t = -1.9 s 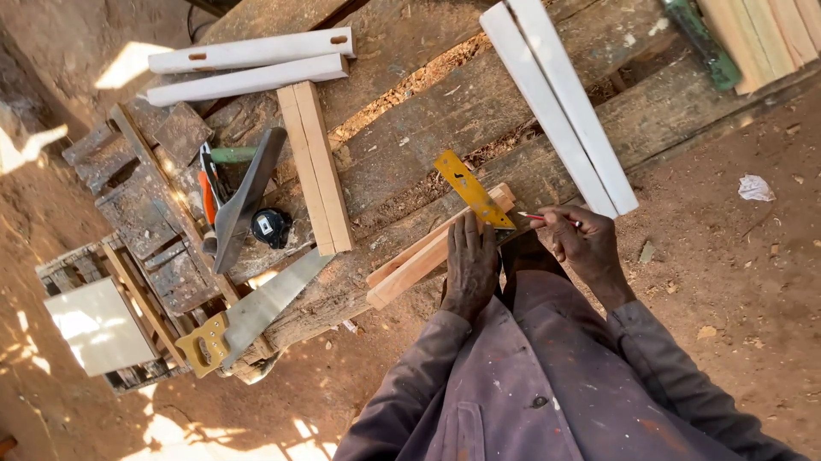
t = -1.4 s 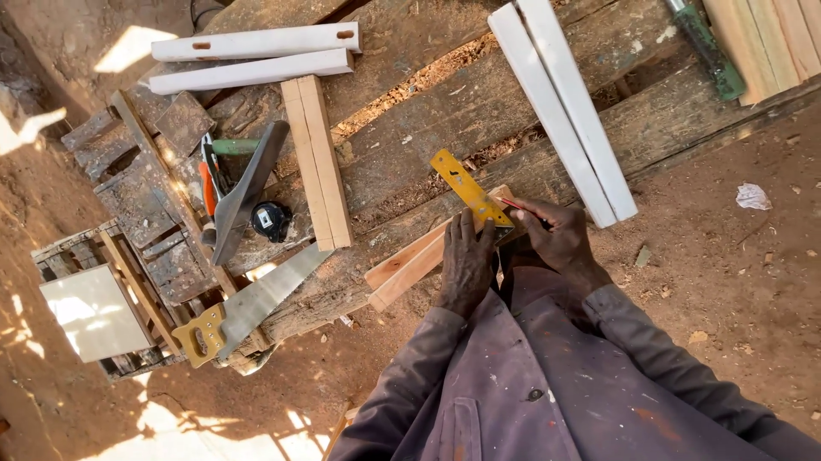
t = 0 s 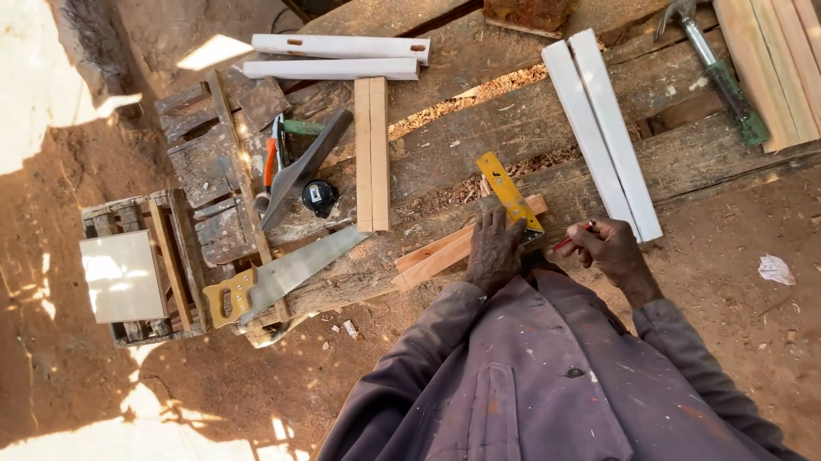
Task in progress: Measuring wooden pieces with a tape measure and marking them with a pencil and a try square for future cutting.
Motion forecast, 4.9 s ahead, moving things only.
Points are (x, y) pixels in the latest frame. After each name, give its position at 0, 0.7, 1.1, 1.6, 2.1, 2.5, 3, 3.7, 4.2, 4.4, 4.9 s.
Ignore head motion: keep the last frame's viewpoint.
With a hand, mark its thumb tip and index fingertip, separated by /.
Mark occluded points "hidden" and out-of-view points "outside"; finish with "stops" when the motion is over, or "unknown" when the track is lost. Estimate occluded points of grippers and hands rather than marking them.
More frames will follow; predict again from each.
yellow try square with black handle: (512, 199) (581, 190) (615, 220) (605, 229) (578, 193) (555, 196) stops
red pencil: (572, 236) (610, 227) (643, 269) (639, 282) (619, 231) (594, 224) (599, 229) stops
short bare wooden batten: (467, 246) (473, 242) (443, 174) (430, 141) stops
short bare wooden batten: (459, 236) (472, 243) (472, 243) (471, 242) (493, 240) (570, 235) (573, 237) (576, 246) stops
left hand: (522, 247)/(523, 220) (478, 267)/(463, 237) (440, 188)/(429, 178) (499, 240)/(486, 214) (488, 242)/(486, 228) (549, 245)/(530, 213) (560, 251)/(557, 215) stops
right hand: (572, 228)/(567, 231) (599, 226)/(597, 226) (626, 257)/(623, 260) (616, 273)/(616, 269) (597, 228)/(597, 230) (573, 225)/(574, 229) (574, 234)/(577, 235) (570, 236)/(571, 232) (575, 235)/(576, 232) (575, 237)/(577, 232) (577, 230)/(573, 232)

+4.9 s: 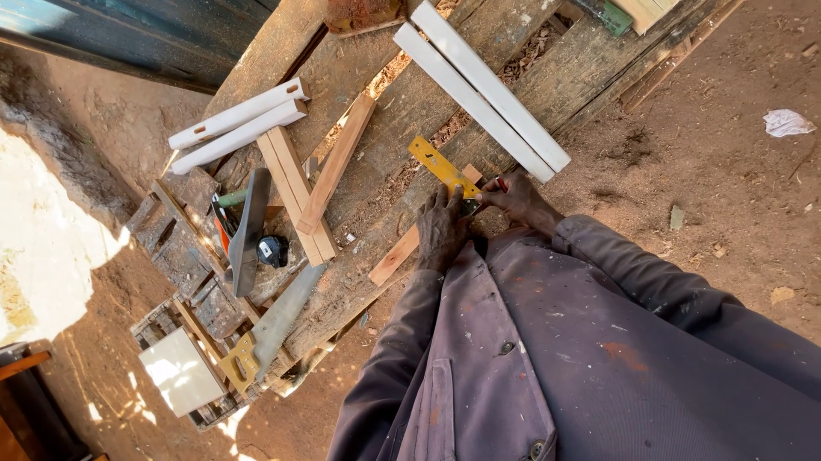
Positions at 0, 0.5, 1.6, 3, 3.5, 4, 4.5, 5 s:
red pencil: (499, 184) (496, 158) (501, 177) (488, 189) (484, 185) (484, 186) (497, 177) (485, 175)
right hand: (479, 193)/(478, 195) (484, 159)/(505, 177) (493, 179)/(498, 197) (475, 198)/(475, 199) (469, 196)/(467, 194) (471, 193)/(471, 193) (490, 161)/(488, 179) (480, 177)/(477, 169)

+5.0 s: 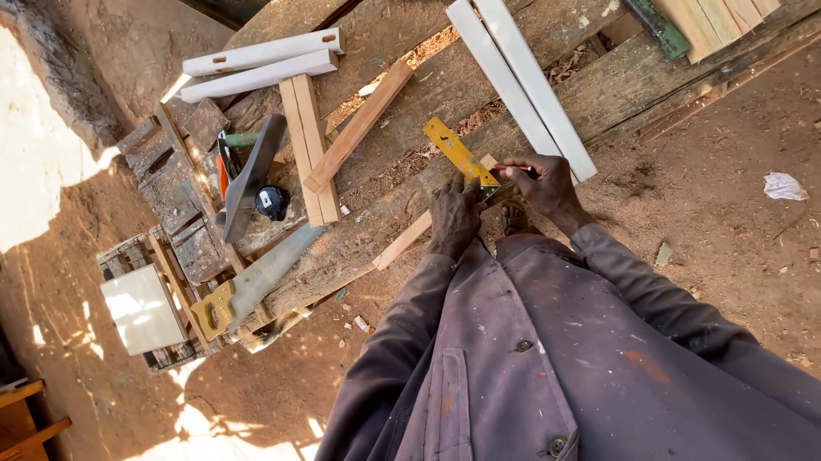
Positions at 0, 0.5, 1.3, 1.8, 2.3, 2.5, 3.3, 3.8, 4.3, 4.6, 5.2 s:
yellow try square with black handle: (463, 156) (463, 155) (463, 159) (518, 155) (484, 168) (471, 167) (468, 163) stops
red pencil: (514, 168) (499, 171) (507, 186) (570, 183) (530, 190) (516, 188) (511, 187) (547, 217) (517, 199) (509, 175) (514, 194)
left hand: (490, 204)/(479, 176) (489, 203)/(479, 177) (488, 208)/(478, 181) (458, 220)/(449, 215) (462, 216)/(450, 190) (491, 212)/(471, 179) (485, 213)/(477, 181) (484, 213)/(477, 182) (474, 219)/(475, 184) (476, 209)/(474, 182) (484, 214)/(473, 182)
right hand: (510, 168)/(507, 160) (496, 169)/(488, 165) (490, 188)/(495, 189) (550, 187)/(548, 181) (514, 193)/(512, 187) (499, 191)/(498, 185) (496, 193)/(494, 191) (540, 178)/(524, 194) (529, 192)/(525, 192) (508, 182)/(502, 169) (516, 193)/(508, 196)

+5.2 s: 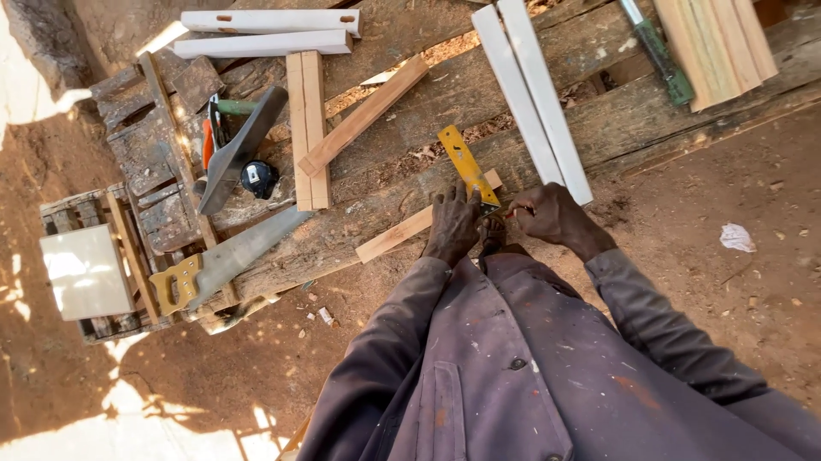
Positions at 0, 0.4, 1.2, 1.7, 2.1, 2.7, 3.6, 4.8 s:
yellow try square with black handle: (471, 169) (472, 172) (601, 161) (545, 176) (491, 177) (468, 170) stops
red pencil: (518, 209) (520, 213) (634, 214) (583, 217) (530, 208) hidden hidden hidden
short bare wooden batten: (428, 216) (430, 220) (413, 189) (417, 215) (423, 220) (425, 214) stops
left hand: (483, 224)/(477, 191) (481, 224)/(479, 192) (428, 196)/(416, 180) (397, 223)/(412, 236) (451, 214)/(442, 220) (475, 221)/(475, 188) stops
right hand: (520, 208)/(511, 210) (521, 203)/(512, 212) (613, 209)/(613, 206) (564, 214)/(562, 214) (513, 209)/(510, 206) (485, 204)/(481, 203) stops

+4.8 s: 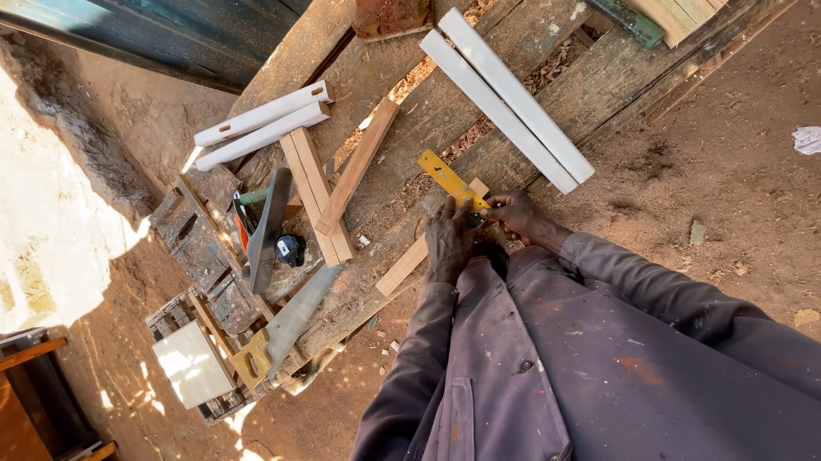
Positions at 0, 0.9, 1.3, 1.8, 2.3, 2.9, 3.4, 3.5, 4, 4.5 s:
yellow try square with black handle: (455, 183) (455, 185) (454, 187) (453, 190) (452, 192) (454, 189) (514, 177) (524, 183) (466, 200) (462, 190)
red pencil: hidden (555, 254) (514, 195) (474, 179) (474, 176) (503, 205) (568, 195) (577, 199) (517, 212) (509, 206)
left hand: (481, 229)/(470, 199) (480, 230)/(473, 200) (482, 230)/(473, 200) (479, 234)/(472, 202) (473, 235)/(471, 206) (481, 230)/(473, 201) (447, 245)/(438, 230) (447, 243)/(439, 236) (463, 237)/(446, 221) (489, 237)/(478, 212)
right hand: (481, 211)/(481, 210) (532, 220)/(528, 243) (498, 199)/(513, 205) (463, 174)/(472, 185) (452, 177)/(459, 185) (482, 209)/(495, 215) (549, 207)/(548, 202) (554, 209)/(552, 205) (497, 223)/(496, 218) (487, 216)/(487, 214)

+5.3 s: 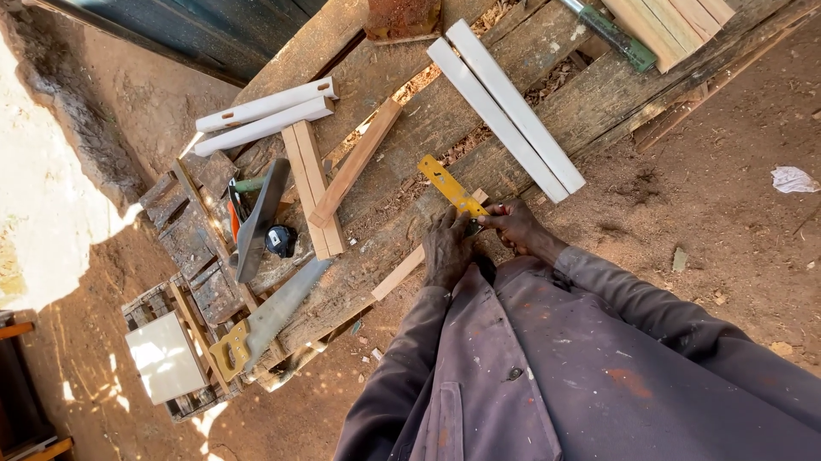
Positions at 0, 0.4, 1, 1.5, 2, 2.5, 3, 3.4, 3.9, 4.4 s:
yellow try square with black handle: (455, 190) (455, 190) (454, 191) (453, 191) (452, 191) (452, 192) (456, 194) (504, 179) (457, 196) (454, 189)
red pencil: (500, 210) (504, 210) (507, 196) (485, 203) (495, 215) (506, 227) (503, 209) (556, 204) (502, 211) (495, 208)
left hand: (479, 236)/(469, 211) (479, 235)/(470, 209) (476, 237)/(469, 211) (477, 238)/(469, 213) (475, 238)/(468, 213) (477, 238)/(470, 214) (471, 238)/(451, 210) (434, 247)/(424, 234) (474, 235)/(452, 218) (480, 234)/(470, 208)
right hand: (480, 217)/(479, 215) (481, 217)/(483, 217) (497, 185)/(502, 205) (483, 203)/(472, 202) (481, 204)/(467, 200) (496, 205)/(505, 225) (487, 214)/(487, 214) (534, 207)/(533, 207) (485, 216)/(484, 215) (483, 211)/(481, 212)

